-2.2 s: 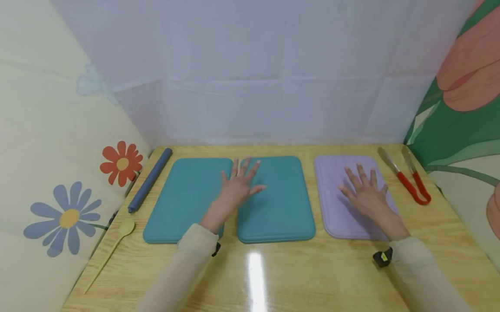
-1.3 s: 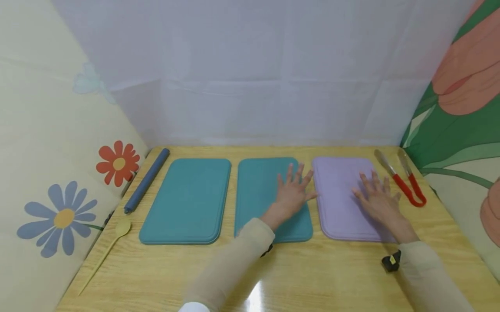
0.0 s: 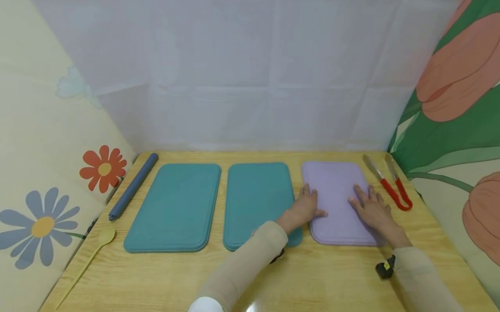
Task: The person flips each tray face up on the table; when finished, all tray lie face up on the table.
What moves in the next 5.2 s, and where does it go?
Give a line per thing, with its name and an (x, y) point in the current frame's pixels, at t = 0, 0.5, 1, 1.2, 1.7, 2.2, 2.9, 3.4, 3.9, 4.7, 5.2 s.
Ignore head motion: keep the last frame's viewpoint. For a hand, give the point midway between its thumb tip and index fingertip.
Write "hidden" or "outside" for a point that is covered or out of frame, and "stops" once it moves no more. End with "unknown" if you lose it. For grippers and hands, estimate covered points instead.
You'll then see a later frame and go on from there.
purple plastic tray: (341, 202) (341, 202) (341, 202) (341, 202) (341, 202) (340, 201) (344, 201) (345, 198) (345, 198) (345, 195) (345, 191)
right hand: (335, 190) (333, 190) (333, 190) (333, 189) (336, 188) (343, 185) (350, 181) (355, 177) (359, 177) (357, 173) (353, 167)

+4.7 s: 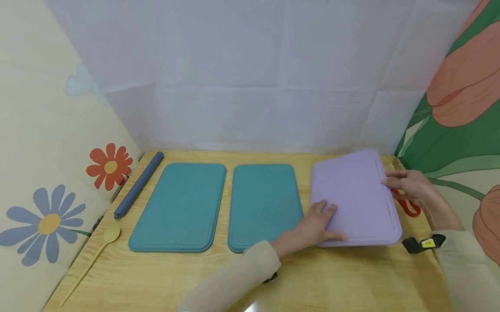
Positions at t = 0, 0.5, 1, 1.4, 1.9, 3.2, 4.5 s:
purple plastic tray: (352, 198) (352, 195) (350, 190) (347, 184) (344, 182) (334, 172) (333, 184)
left hand: (323, 221) (328, 226) (329, 222) (328, 218) (331, 212) (326, 201) (305, 183)
right hand: (364, 176) (361, 170) (352, 160) (344, 153) (335, 148) (327, 174) (330, 199)

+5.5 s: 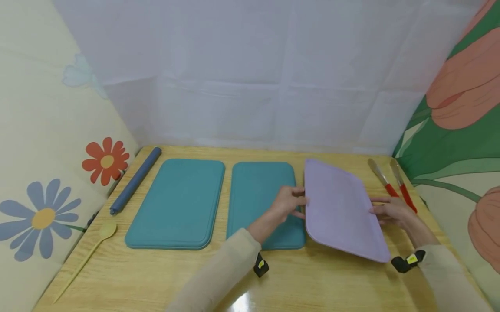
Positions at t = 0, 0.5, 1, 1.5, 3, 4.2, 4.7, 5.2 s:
left hand: (292, 194) (294, 206) (297, 205) (292, 204) (229, 205) stops
right hand: (349, 204) (355, 201) (359, 197) (353, 195) (273, 193) (267, 193) (270, 189) (277, 186)

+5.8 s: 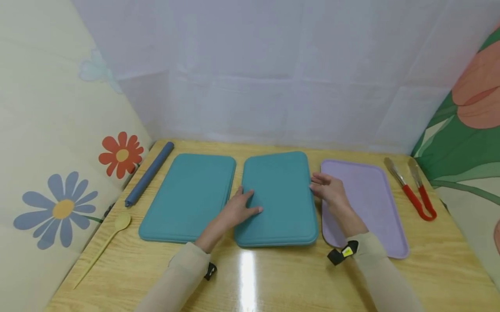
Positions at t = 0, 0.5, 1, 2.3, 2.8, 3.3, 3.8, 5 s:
teal plastic tray: (276, 198) (276, 198) (277, 202) (283, 196) (286, 193) (290, 190) (290, 187) (292, 184)
left hand: (241, 198) (242, 197) (240, 200) (237, 224) (239, 224) (242, 221) (251, 219) (272, 218)
right hand: (295, 179) (293, 179) (293, 179) (299, 174) (301, 168) (302, 160) (303, 156) (303, 152)

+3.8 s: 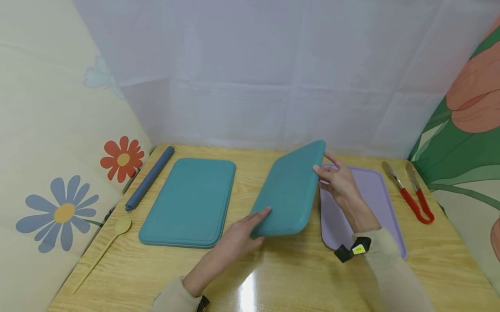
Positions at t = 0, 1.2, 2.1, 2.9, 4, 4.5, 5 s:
teal plastic tray: (289, 190) (291, 186) (291, 183) (279, 182) (275, 189) (278, 195) (273, 203)
left hand: (251, 222) (271, 220) (271, 218) (247, 199) (230, 192) (229, 185) (225, 181)
right hand: (301, 159) (302, 156) (302, 154) (288, 188) (287, 198) (288, 201) (288, 202)

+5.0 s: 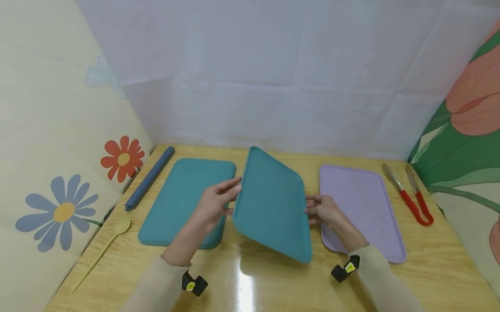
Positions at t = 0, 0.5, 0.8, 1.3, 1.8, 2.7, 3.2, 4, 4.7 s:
left hand: (225, 181) (223, 187) (223, 190) (224, 193) (224, 193) (224, 200) (226, 199) (226, 198) (219, 186)
right hand: (288, 203) (291, 201) (294, 199) (295, 196) (294, 193) (294, 191) (295, 193) (296, 193) (291, 188)

